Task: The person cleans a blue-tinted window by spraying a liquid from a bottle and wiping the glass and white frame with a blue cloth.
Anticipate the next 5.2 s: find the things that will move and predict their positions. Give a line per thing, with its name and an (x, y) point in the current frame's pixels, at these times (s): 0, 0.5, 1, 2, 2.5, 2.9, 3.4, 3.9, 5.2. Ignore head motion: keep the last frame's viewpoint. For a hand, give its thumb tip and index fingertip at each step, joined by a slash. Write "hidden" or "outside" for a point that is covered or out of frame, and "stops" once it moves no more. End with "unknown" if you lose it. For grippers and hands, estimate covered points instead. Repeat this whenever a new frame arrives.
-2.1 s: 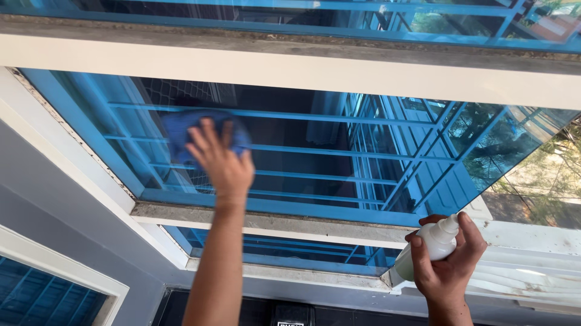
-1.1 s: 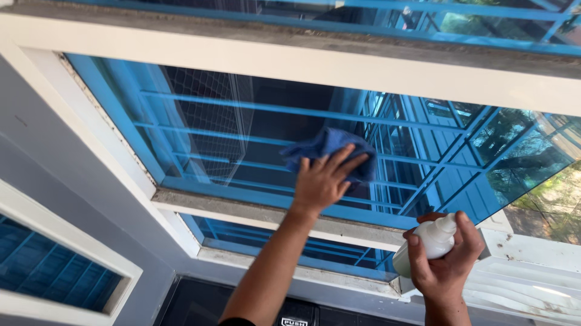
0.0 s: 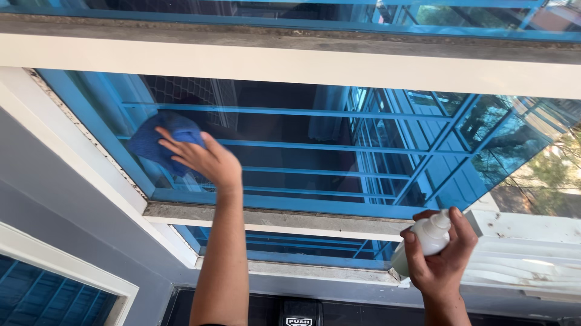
blue cloth: (167, 140) (334, 153) (188, 143) (326, 159) (385, 160) (273, 156) (337, 162) (412, 168) (370, 187)
white spray bottle: (423, 241) (428, 241) (459, 251) (547, 279) (562, 284) outside outside outside outside
left hand: (201, 133)/(169, 125) (356, 170)/(354, 144) (228, 146)/(193, 131) (364, 160)/(342, 141) (408, 187)/(420, 158) (312, 150)/(281, 137) (374, 163)/(356, 143) (445, 188)/(433, 165) (402, 202)/(378, 179)
right hand: (410, 231)/(452, 210) (413, 234)/(460, 210) (445, 240)/(494, 220) (529, 265)/outside (540, 271)/outside (564, 279)/outside outside outside outside

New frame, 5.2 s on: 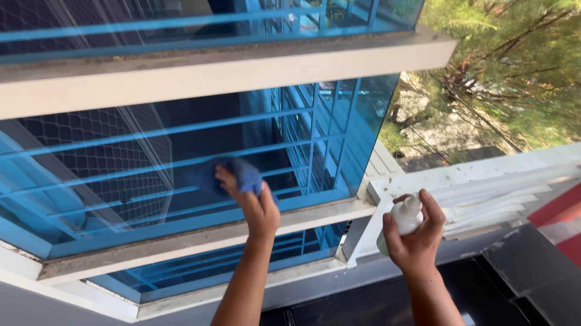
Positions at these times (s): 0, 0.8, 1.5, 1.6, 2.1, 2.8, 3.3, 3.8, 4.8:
blue cloth: (227, 177) (257, 155) (333, 143) (311, 144) (220, 160) (365, 129) (238, 138) (283, 126) (245, 148)
white spray bottle: (402, 221) (452, 204) (458, 185) (459, 184) (469, 184) (488, 186) (479, 181) (485, 184) (470, 181)
left hand: (259, 183)/(233, 168) (294, 153)/(275, 137) (361, 156)/(359, 132) (342, 157)/(337, 132) (243, 148)/(214, 142) (391, 139)/(391, 117) (271, 133)/(243, 120) (316, 117)/(290, 103) (284, 143)/(262, 126)
right hand: (387, 213)/(424, 193) (434, 198)/(468, 170) (439, 182)/(470, 153) (442, 181)/(472, 152) (451, 180)/(483, 152) (471, 181)/(506, 154) (461, 178)/(494, 150) (468, 180)/(501, 155) (454, 178)/(483, 151)

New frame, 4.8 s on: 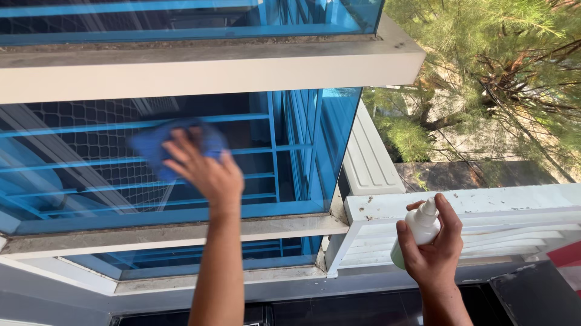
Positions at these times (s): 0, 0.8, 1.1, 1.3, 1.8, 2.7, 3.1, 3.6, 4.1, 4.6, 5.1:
blue cloth: (178, 149) (314, 156) (316, 157) (280, 158) (121, 168) (311, 158) (274, 169) (122, 172) (164, 171) (298, 161) (264, 161)
white spray bottle: (418, 229) (414, 233) (419, 234) (407, 233) (390, 234) (399, 234) (388, 231) (390, 238) (384, 244) (389, 241) (403, 242)
left hand: (227, 148)/(202, 127) (342, 172)/(336, 147) (342, 174)/(342, 151) (310, 175)/(308, 152) (175, 164)/(140, 151) (337, 178)/(337, 152) (294, 188)/(300, 166) (161, 167)/(131, 157) (198, 166)/(170, 156) (323, 181)/(322, 156) (291, 180)/(293, 160)
right hand: (402, 221)/(439, 196) (397, 225)/(435, 200) (404, 225)/(442, 200) (393, 226)/(428, 200) (375, 227)/(407, 201) (384, 227)/(418, 202) (373, 225)/(404, 197) (375, 231)/(407, 204) (368, 236)/(399, 210) (373, 235)/(407, 208) (389, 232)/(426, 207)

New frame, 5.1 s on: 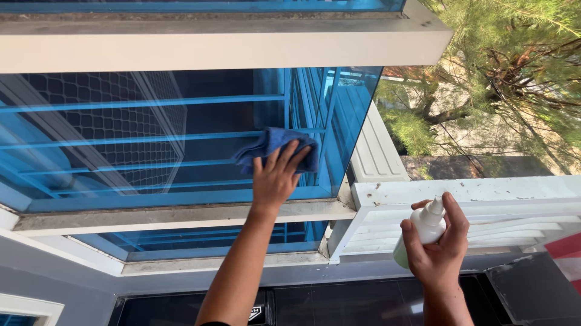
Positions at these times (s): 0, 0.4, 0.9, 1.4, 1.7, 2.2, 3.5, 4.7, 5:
blue cloth: (277, 150) (205, 152) (134, 151) (67, 150) (39, 149) (62, 197) (128, 292) (69, 279) (105, 273)
white spray bottle: (422, 229) (392, 222) (358, 224) (322, 233) (299, 240) (273, 244) (278, 285) (137, 300) (160, 281)
left hand: (304, 170)/(307, 149) (237, 167)/(234, 149) (173, 162)/(159, 144) (111, 152)/(86, 135) (85, 152)/(61, 133) (60, 202)/(69, 190) (90, 302)/(119, 268) (39, 285)/(77, 262) (81, 273)/(112, 257)
right hand: (406, 220)/(446, 194) (377, 215)/(410, 188) (344, 218)/(372, 190) (311, 227)/(336, 199) (289, 234)/(314, 207) (264, 237)/(284, 210) (270, 278)/(290, 253) (137, 291)/(148, 271) (157, 276)/(173, 255)

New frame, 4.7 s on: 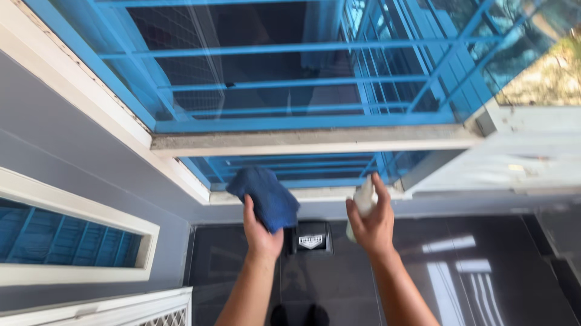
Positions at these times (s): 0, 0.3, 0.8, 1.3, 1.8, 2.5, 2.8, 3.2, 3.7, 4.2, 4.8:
blue cloth: (265, 197) (273, 196) (269, 181) (266, 181) (260, 193) (268, 197) (274, 200) (267, 194) (271, 197) (272, 193) (275, 177)
white spray bottle: (362, 206) (348, 197) (324, 174) (311, 171) (309, 183) (304, 196) stops
left hand: (246, 200)/(263, 182) (257, 195)/(272, 182) (254, 184)/(266, 172) (255, 185)/(266, 175) (263, 201)/(262, 190) (280, 200)/(267, 193) (287, 202)/(275, 194) (278, 196)/(272, 189) (281, 198)/(268, 192) (282, 195)/(271, 188) (291, 180)/(282, 173)
right hand: (350, 200)/(378, 177) (338, 194)/(361, 172) (317, 173)/(335, 153) (304, 170)/(317, 153) (303, 182)/(315, 169) (298, 194)/(306, 186) (297, 199)/(304, 191) (303, 195)/(308, 192) (302, 194)/(308, 193) (300, 194)/(304, 190) (299, 195)/(306, 188)

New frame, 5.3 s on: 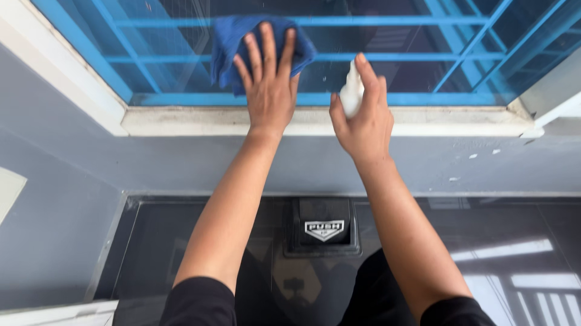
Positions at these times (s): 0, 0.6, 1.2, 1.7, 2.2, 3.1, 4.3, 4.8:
blue cloth: (260, 50) (228, 58) (225, 73) (323, 67) (173, 46) (229, 9) (254, 58) (149, 56)
white spray bottle: (351, 94) (358, 100) (374, 99) (380, 101) (378, 98) (376, 98) (373, 100) (375, 103)
left hand: (298, 74)/(289, 33) (270, 75)/(259, 42) (270, 79)/(234, 50) (349, 101)/(360, 61) (215, 36)/(177, 14) (281, 27)/outside (283, 80)/(270, 39) (186, 46)/(150, 24)
right hand: (336, 98)/(363, 57) (342, 102)/(371, 62) (356, 101)/(389, 60) (359, 103)/(398, 66) (360, 100)/(395, 62) (357, 98)/(395, 61) (354, 101)/(390, 62) (356, 104)/(392, 67)

